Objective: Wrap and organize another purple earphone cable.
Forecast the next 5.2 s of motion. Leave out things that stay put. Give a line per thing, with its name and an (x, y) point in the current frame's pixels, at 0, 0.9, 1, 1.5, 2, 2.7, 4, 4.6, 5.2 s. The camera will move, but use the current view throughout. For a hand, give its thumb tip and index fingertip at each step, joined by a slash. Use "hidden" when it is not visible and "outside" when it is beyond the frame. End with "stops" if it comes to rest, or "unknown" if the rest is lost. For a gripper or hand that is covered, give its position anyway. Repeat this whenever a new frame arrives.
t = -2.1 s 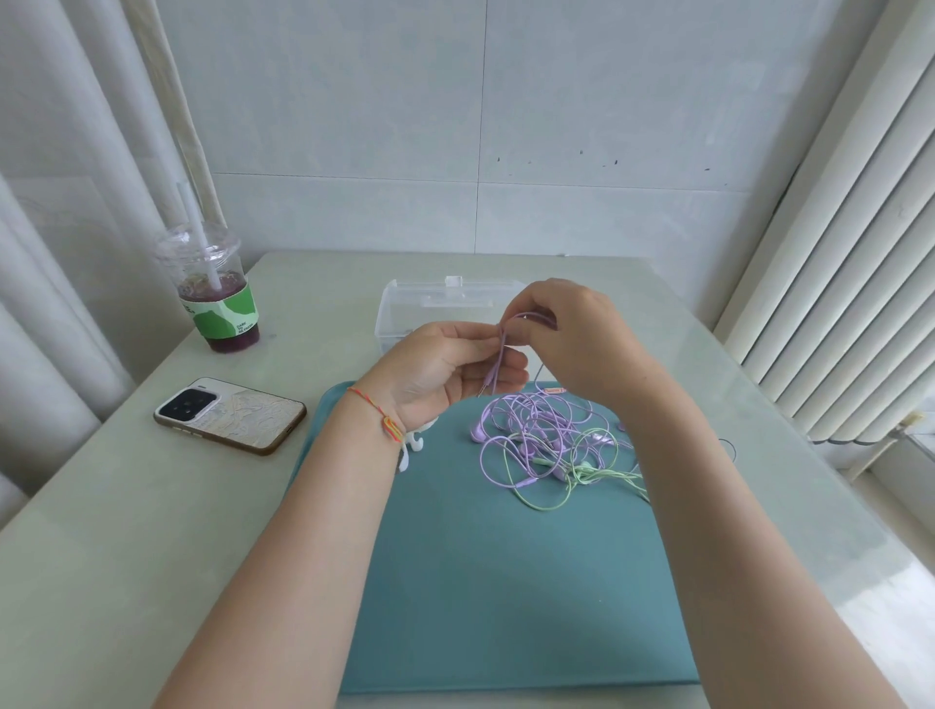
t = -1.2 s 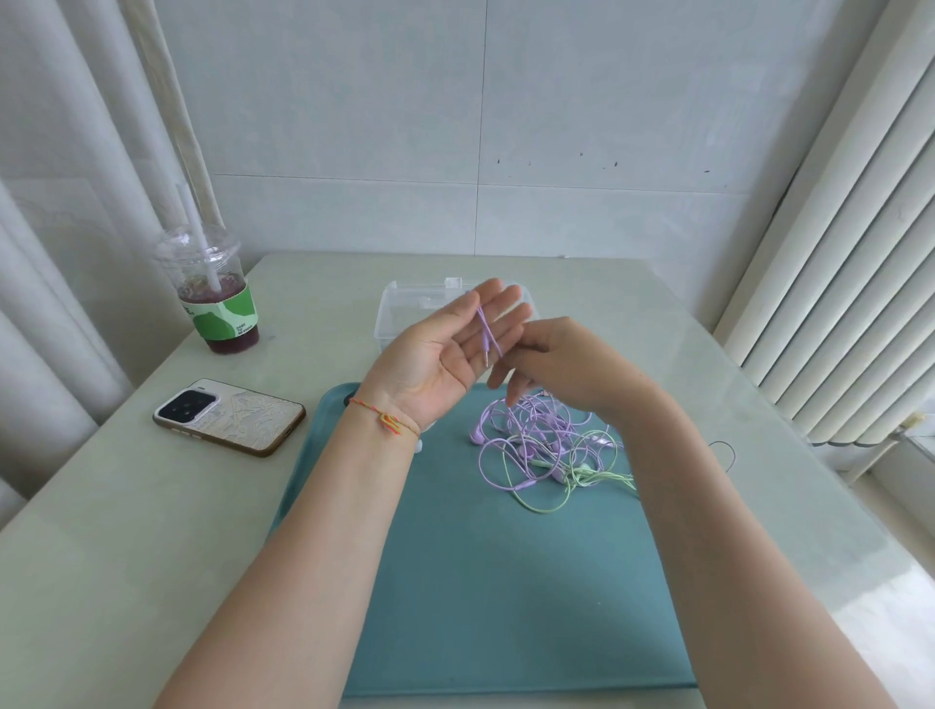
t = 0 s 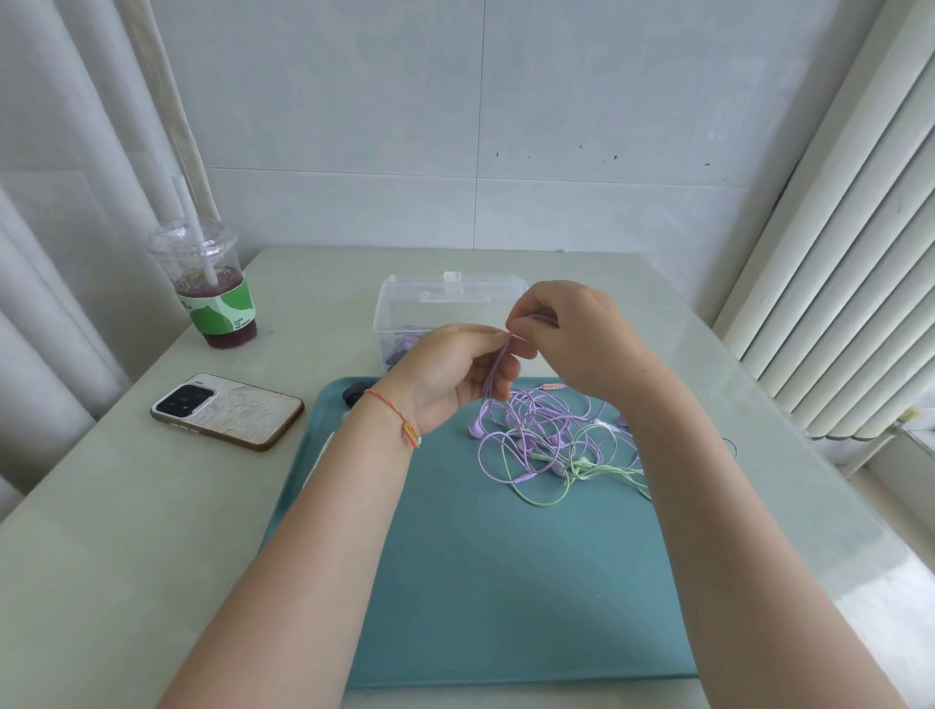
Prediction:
purple earphone cable: (495, 365) (474, 323) (481, 339) (495, 357) (484, 325) (484, 343) (488, 320) (488, 326) (476, 328)
left hand: (505, 338)/(530, 359) (477, 295)/(496, 289) (494, 311)/(511, 315) (510, 326)/(531, 357) (481, 283)/(516, 285) (497, 318)/(513, 331) (480, 276)/(512, 275) (489, 295)/(515, 297) (472, 295)/(488, 300)
right hand: (524, 323)/(513, 329) (490, 348)/(495, 362) (496, 341)/(506, 354) (516, 325)/(517, 331) (512, 323)/(509, 353) (502, 348)/(513, 351) (516, 320)/(512, 345) (499, 371)/(508, 385) (494, 357)/(511, 366)

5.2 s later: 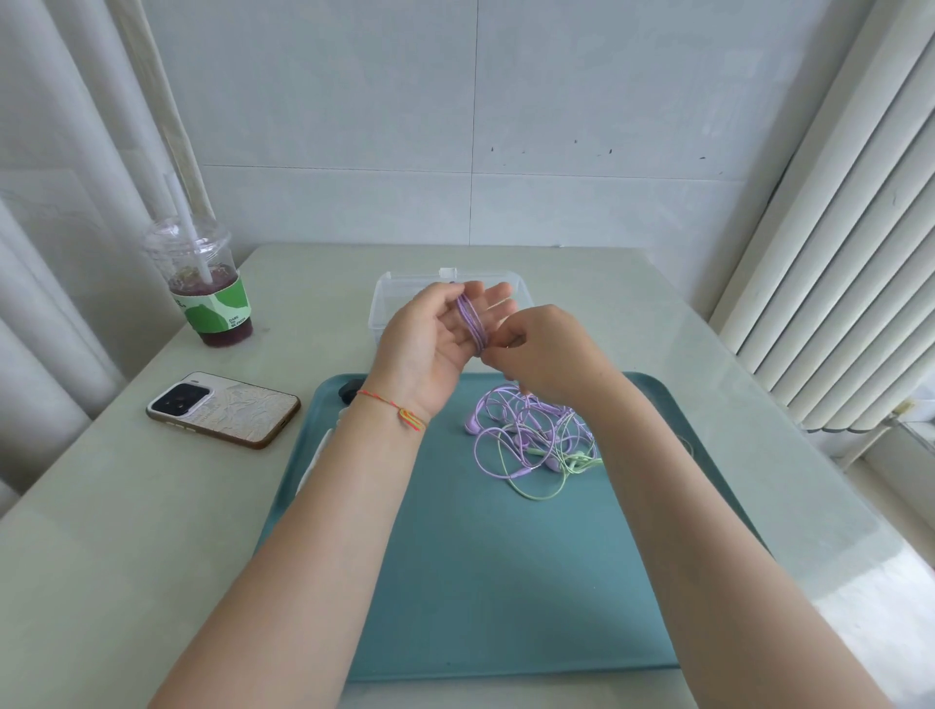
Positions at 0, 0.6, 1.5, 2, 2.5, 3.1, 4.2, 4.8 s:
purple earphone cable: (472, 323) (447, 296) (470, 308) (468, 306) (462, 310) (461, 353) (431, 305) (504, 356)
left hand: (467, 290)/(483, 295) (417, 261)/(419, 304) (449, 281)/(449, 306) (440, 277)/(438, 306) (438, 273)/(427, 306) (459, 296)/(427, 329) (405, 277)/(415, 284) (492, 333)/(502, 334)
right hand: (490, 352)/(507, 361) (472, 300)/(472, 335) (496, 302)/(498, 323) (490, 320)/(498, 332) (470, 338)/(483, 347) (477, 324)/(497, 338) (490, 368)/(490, 386) (486, 323)/(507, 332)

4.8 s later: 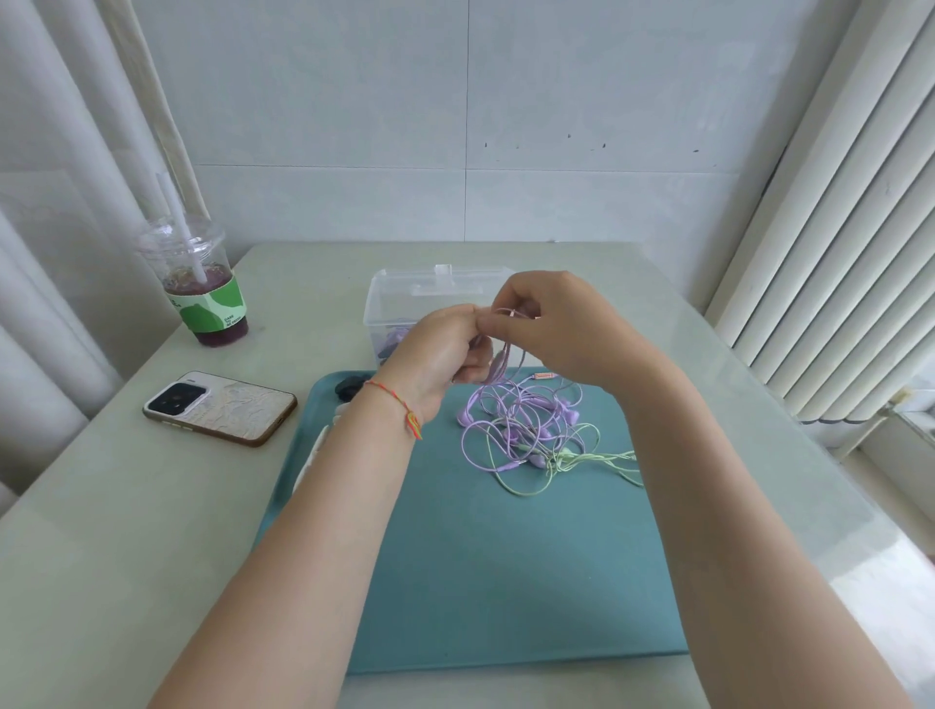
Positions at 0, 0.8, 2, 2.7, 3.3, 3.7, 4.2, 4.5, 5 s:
purple earphone cable: (498, 351) (482, 327) (447, 288) (453, 317) (497, 342) (496, 358) (496, 333) (498, 340) (443, 358)
left hand: (485, 328)/(495, 328) (466, 272)/(459, 311) (432, 249)/(440, 264) (443, 257)/(467, 286) (499, 300)/(494, 342) (506, 331)/(486, 356) (482, 323)/(470, 332) (477, 300)/(467, 310) (421, 324)/(421, 332)
right hand: (479, 318)/(500, 327) (481, 317)/(498, 339) (487, 322)/(472, 349) (488, 329)/(485, 352) (514, 307)/(509, 309) (510, 346)/(474, 318) (505, 334)/(504, 344) (493, 304)/(496, 329) (460, 325)/(449, 346)

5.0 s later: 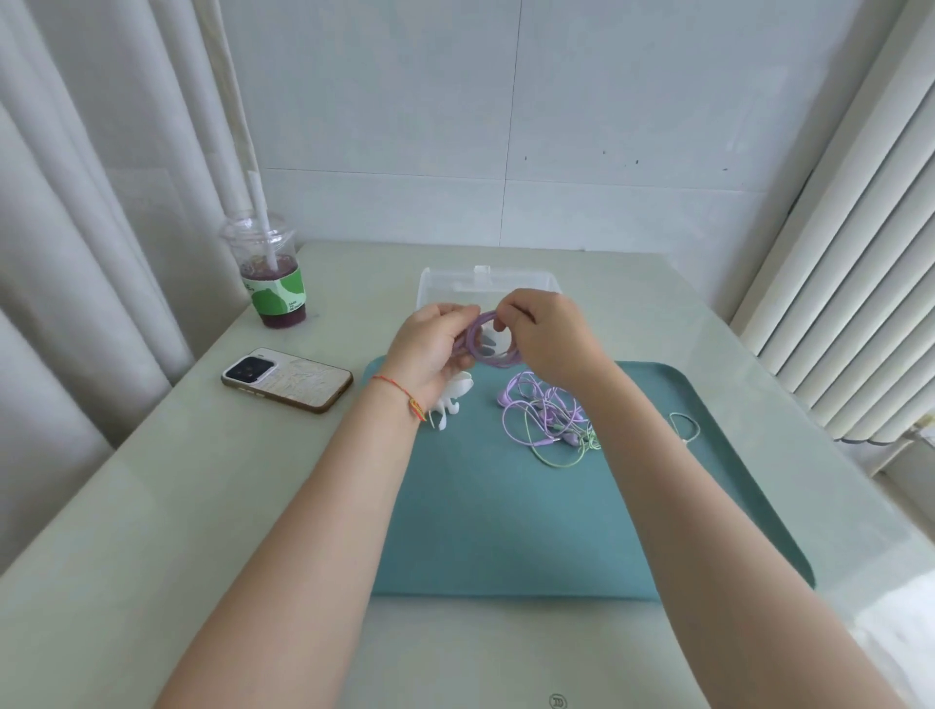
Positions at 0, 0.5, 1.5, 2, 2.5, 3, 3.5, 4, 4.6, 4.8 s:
purple earphone cable: (492, 341) (490, 362) (533, 324) (536, 324) (517, 317) (504, 310) (495, 321) (500, 333) (473, 327) (473, 325)
white cable clip: (457, 386) (450, 382) (527, 302) (529, 297) (504, 265) (489, 285) (481, 281) (496, 298) (476, 311) (477, 311)
left hand: (474, 311)/(475, 317) (449, 383)/(438, 391) (533, 267)/(526, 317) (529, 278)/(526, 294) (539, 254)/(518, 279) (501, 257)/(518, 275) (489, 260)/(492, 278) (508, 278)/(516, 291) (476, 276)/(479, 292) (475, 277)/(477, 289)
right hand: (508, 311)/(499, 330) (506, 332)/(496, 352) (540, 275)/(527, 288) (546, 275)/(540, 294) (523, 281)/(533, 287) (520, 308)/(521, 292) (505, 319)/(507, 321) (516, 348)/(511, 344) (495, 331)/(487, 326) (497, 326)/(492, 324)

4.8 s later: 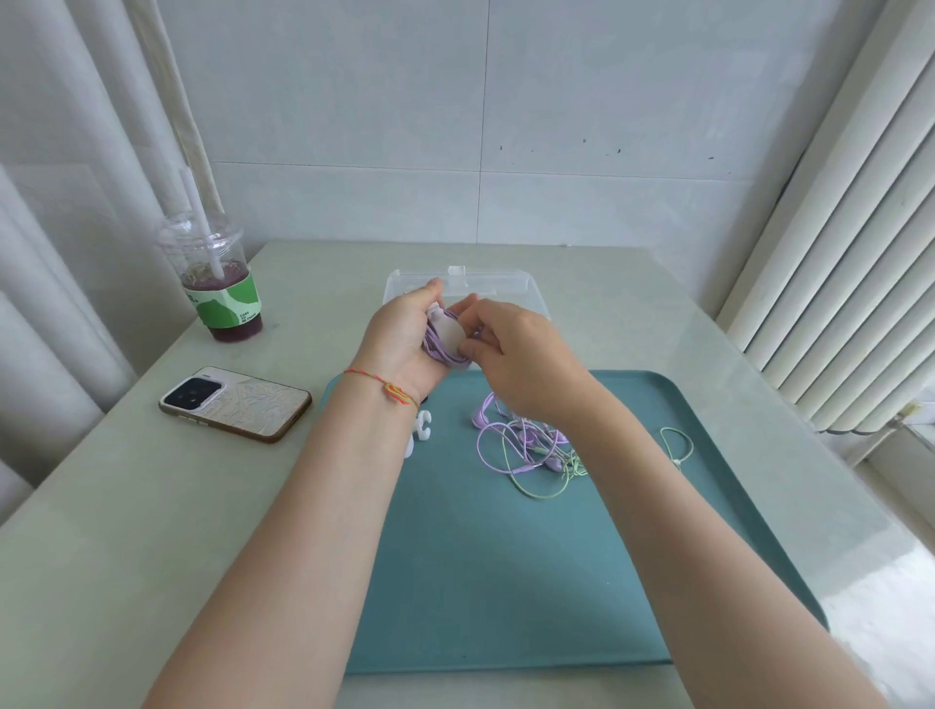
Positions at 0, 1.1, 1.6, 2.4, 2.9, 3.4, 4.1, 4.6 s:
purple earphone cable: (441, 341) (458, 305) (455, 309) (433, 332) (452, 329) (440, 323) (422, 332) (426, 324)
white cable clip: (446, 325) (464, 276) (461, 279) (432, 315) (440, 322) (431, 317) (420, 318) (425, 312)
left hand: (443, 285)/(444, 300) (477, 304)/(491, 265) (467, 311)/(487, 270) (438, 293)/(438, 305) (422, 297)/(448, 306) (411, 301)/(443, 306) (409, 286)/(410, 305) (415, 281)/(416, 297)
right hand: (469, 342)/(462, 339) (486, 318)/(482, 326) (487, 321)/(495, 335) (465, 331)/(456, 323) (455, 339)/(474, 315) (463, 320)/(473, 319) (452, 336)/(447, 339) (455, 328)/(460, 328)

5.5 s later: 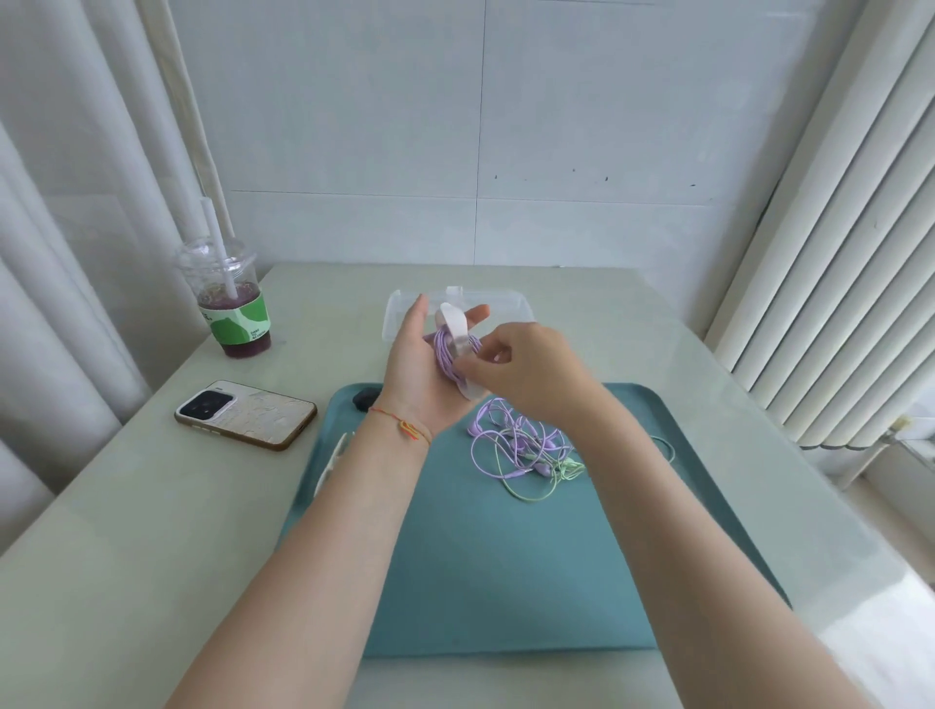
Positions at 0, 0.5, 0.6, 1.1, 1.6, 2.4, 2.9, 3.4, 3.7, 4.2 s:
purple earphone cable: (453, 354) (453, 343) (455, 340) (471, 316) (459, 325) (468, 355) (460, 344) (457, 333) stops
white cable clip: (460, 341) (458, 322) (457, 320) (471, 297) (468, 297) (473, 361) (468, 342) (460, 329) stops
left hand: (435, 294)/(493, 315) (441, 321)/(456, 293) (442, 329)/(452, 290) (455, 314)/(449, 334) (441, 312)/(459, 331) (455, 322)/(479, 342) (468, 329)/(469, 330) (453, 309)/(461, 316) (460, 310)/(469, 315) (453, 314)/(448, 314)
right hand: (460, 358)/(485, 372) (470, 332)/(492, 342) (471, 333)/(485, 331) (491, 305)/(500, 303) (493, 307)/(506, 308) (502, 371)/(487, 356) (504, 333)/(500, 344) (496, 343)/(485, 348) (499, 351)/(491, 347) (499, 345)/(490, 337)

